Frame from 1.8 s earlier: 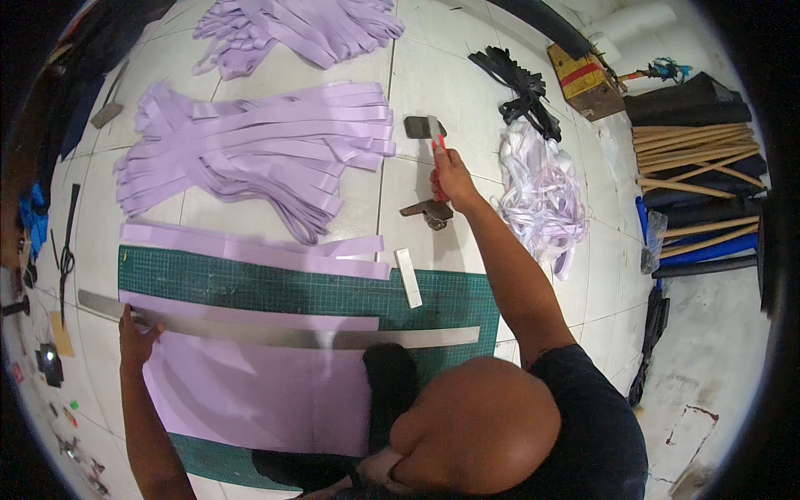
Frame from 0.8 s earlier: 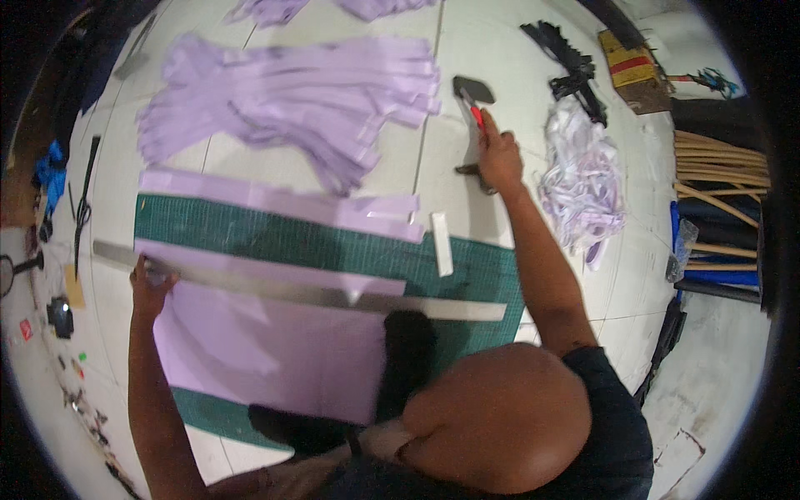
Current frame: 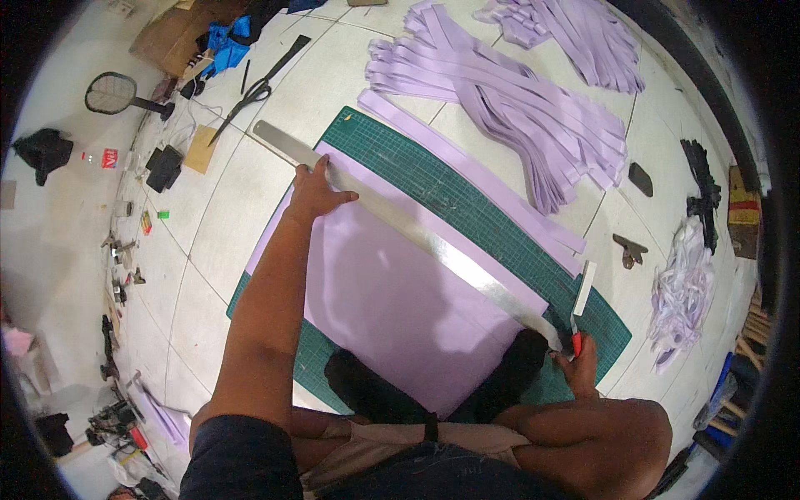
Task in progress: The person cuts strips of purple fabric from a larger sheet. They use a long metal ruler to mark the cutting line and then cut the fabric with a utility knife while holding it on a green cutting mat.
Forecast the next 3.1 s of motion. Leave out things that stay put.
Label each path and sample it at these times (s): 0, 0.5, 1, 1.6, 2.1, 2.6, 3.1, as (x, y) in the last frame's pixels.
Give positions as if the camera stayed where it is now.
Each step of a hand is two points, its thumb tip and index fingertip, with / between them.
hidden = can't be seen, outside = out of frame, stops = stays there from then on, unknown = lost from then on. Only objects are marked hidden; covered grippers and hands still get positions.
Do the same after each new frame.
red utility knife: (576, 340) (580, 339) (603, 282) (607, 274) (582, 266) (585, 266) (589, 268)
long metal ruler: (419, 237) (413, 234) (430, 256) (431, 259) (430, 260) (435, 260) (423, 259)
small white measuring strip: (584, 287) (584, 287) (584, 287) (569, 297) (552, 291) stops
left hand: (352, 200)/(322, 157) (350, 201)/(320, 159) (334, 196)/(304, 162) (335, 200)/(302, 161) (335, 200)/(302, 162) (337, 199)/(302, 161) (344, 206)/(311, 166)
right hand: (554, 359)/(576, 339) (554, 356)/(576, 338) (585, 287)/(596, 288) (581, 283)/(587, 276) (559, 279)/(566, 267) (559, 279)/(566, 268) (571, 279)/(579, 270)

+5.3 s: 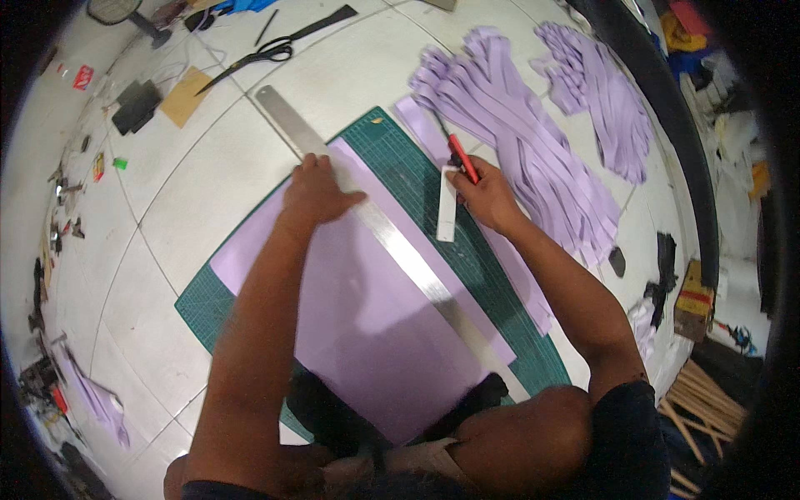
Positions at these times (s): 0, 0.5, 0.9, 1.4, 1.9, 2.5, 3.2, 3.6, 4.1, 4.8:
red utility knife: (461, 156) (387, 170) (346, 166) (351, 168) (340, 164) (457, 302) (527, 383) (447, 254) (347, 174) (401, 232)
long metal ruler: (394, 244) (383, 243) (398, 266) (399, 268) (400, 269) (399, 262) (399, 266) (394, 250) (404, 274) (382, 236)
small white measuring strip: (446, 205) (456, 221) stops
left hand: (353, 206)/(322, 162) (329, 191)/(309, 145) (330, 193)/(308, 135) (331, 192)/(325, 130) (327, 193)/(333, 140) (317, 179)/(329, 133) (317, 179)/(327, 128) (330, 189)/(324, 137) (330, 189)/(321, 133) (328, 186)/(331, 136)
right hand: (449, 174)/(453, 168) (396, 198)/(403, 186) (359, 193)/(365, 183) (362, 195)/(366, 184) (359, 193)/(359, 184) (473, 323)/(471, 309) (540, 399)/(542, 389) (463, 282)/(469, 270) (360, 201)/(365, 189) (420, 256)/(419, 241)

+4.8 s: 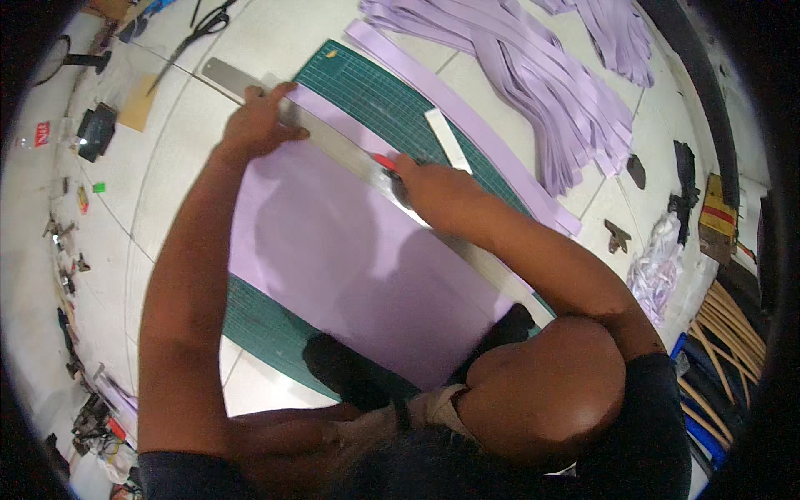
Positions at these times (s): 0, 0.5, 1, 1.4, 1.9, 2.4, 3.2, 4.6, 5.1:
red utility knife: (385, 164) (552, 317) (564, 266) (517, 247) (541, 252) (568, 268) (547, 295) (546, 321) (604, 218)
long metal ruler: (372, 172) (407, 208) (409, 212) (434, 222) (434, 222) (434, 222) (413, 204) (416, 227) (388, 205)
long purple fabric strip: hidden (422, 192) (426, 198) (413, 169) (471, 116) (487, 142) stops
left hand: (300, 134)/(291, 83) (285, 129)/(282, 81) (297, 102)/(274, 89) (301, 47)/(297, 40) outside (331, 39)/(301, 21) (306, 173)/(292, 121) (308, 160)/(287, 120) (325, 164)/(299, 115)
right hand: (411, 186)/(409, 169) (562, 331)/(561, 319) (553, 289)/(566, 278) (497, 270)/(520, 255) (523, 264)/(538, 254) (550, 280)/(571, 271) (529, 320)/(550, 302) (534, 328)/(548, 323) (596, 240)/(607, 221)

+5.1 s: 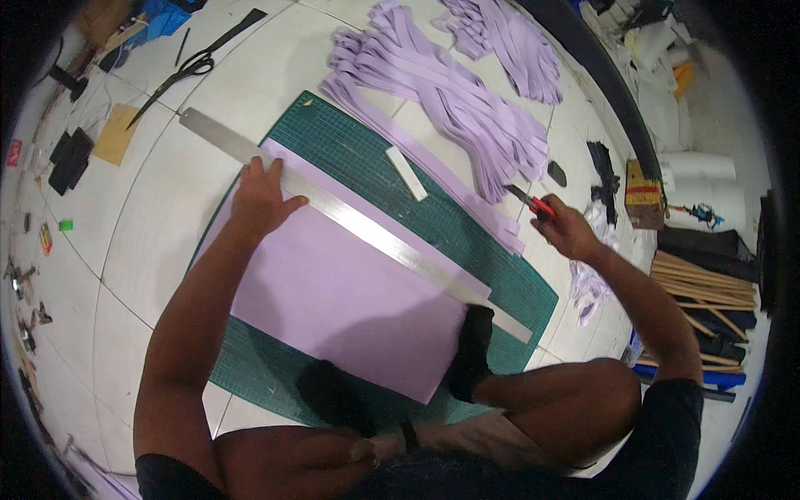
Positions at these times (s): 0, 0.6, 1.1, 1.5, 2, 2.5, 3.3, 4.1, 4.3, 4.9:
red utility knife: (536, 206) (416, 135) (403, 150) (409, 153) (576, 256) (508, 257) (505, 257) (507, 259) (510, 260) (497, 200)
long metal ruler: (362, 229) (364, 215) (380, 224) (365, 230) (381, 248) (377, 260) (371, 262) (378, 264) (381, 262) (364, 238)
small white measuring strip: (406, 174) (408, 183) (410, 191) (412, 197) (549, 286) (487, 276) (483, 278) (484, 279) (486, 280) (470, 236)
left hand: (301, 202)/(276, 159) (331, 184)/(303, 154) (312, 194)/(290, 170) (295, 199)/(272, 159) (288, 202)/(266, 155) (274, 202)/(259, 156) (272, 202)/(257, 156) (277, 204)/(259, 158) (280, 204)/(263, 158) (286, 202)/(240, 165)
right hand: (534, 224)/(539, 209) (405, 154)/(416, 148) (399, 167)/(393, 153) (402, 179)/(413, 157) (560, 274)/(563, 258) (497, 268)/(501, 257) (493, 270)/(495, 260) (495, 270)/(497, 260) (496, 270)/(499, 260) (481, 221)/(484, 205)

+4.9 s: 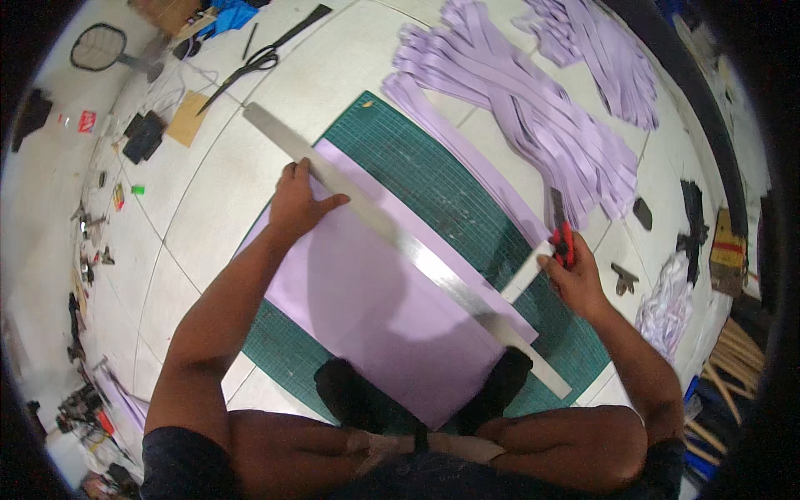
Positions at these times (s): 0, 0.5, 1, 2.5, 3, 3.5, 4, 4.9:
red utility knife: (564, 237) (382, 96) (379, 102) (589, 292) (570, 303) (564, 296) (565, 296) (548, 246)
long metal ruler: (412, 252) (388, 225) (384, 218) (433, 260) (419, 268) (411, 267) (410, 267) (417, 264)
small white measuring strip: (526, 272) (345, 131) (344, 136) (555, 312) (541, 319) (537, 318) (538, 317) (585, 326)
left hand: (341, 202)/(301, 160) (351, 205)/(309, 163) (351, 206)/(309, 164) (329, 196)/(299, 147) (321, 192)/(294, 146) (316, 192)/(295, 146) (316, 191)/(291, 144) (324, 191)/(302, 155)
right hand: (540, 259)/(549, 240) (363, 115)/(377, 102) (358, 120)/(374, 108) (561, 295)/(568, 282) (552, 311)/(560, 299) (549, 310)/(556, 295) (550, 309)/(556, 295) (546, 270)/(550, 253)

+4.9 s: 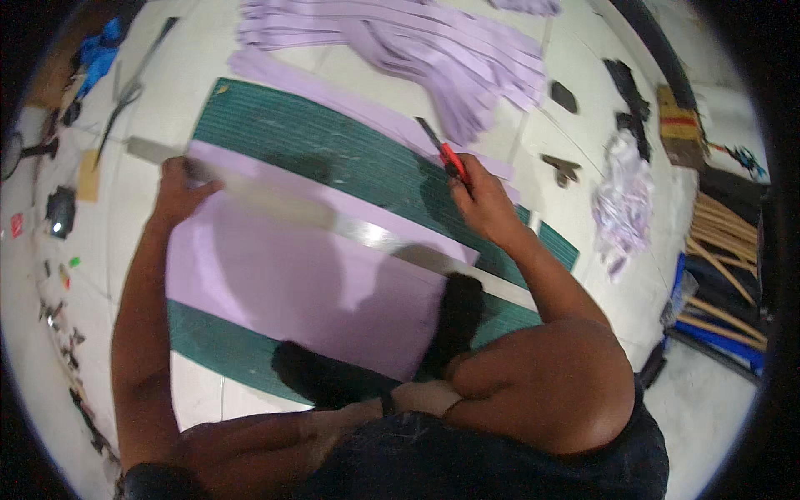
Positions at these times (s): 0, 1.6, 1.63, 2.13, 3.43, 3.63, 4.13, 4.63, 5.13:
red utility knife: (450, 157) (376, 224) (389, 229) (512, 283) (207, 161) (235, 170) (468, 264) (524, 279) (301, 173)
long metal ruler: (331, 222) (311, 209) (311, 209) (330, 220) (304, 214) (296, 209) (320, 211) (323, 212) (291, 202)
left hand: (216, 187)/(188, 162) (218, 186)/(193, 141) (216, 186)/(191, 141) (210, 186)/(189, 141) (220, 189)/(197, 140) (219, 188)/(199, 141) (211, 179)/(195, 136) (211, 178)/(186, 136) (218, 185)/(186, 145)
right hand: (456, 184)/(456, 165) (396, 239)/(395, 227) (409, 244)/(409, 233) (525, 300)/(525, 287) (228, 172)/(229, 163) (258, 181)/(257, 171) (484, 279)/(483, 266) (541, 293)/(541, 280) (319, 193)/(329, 179)

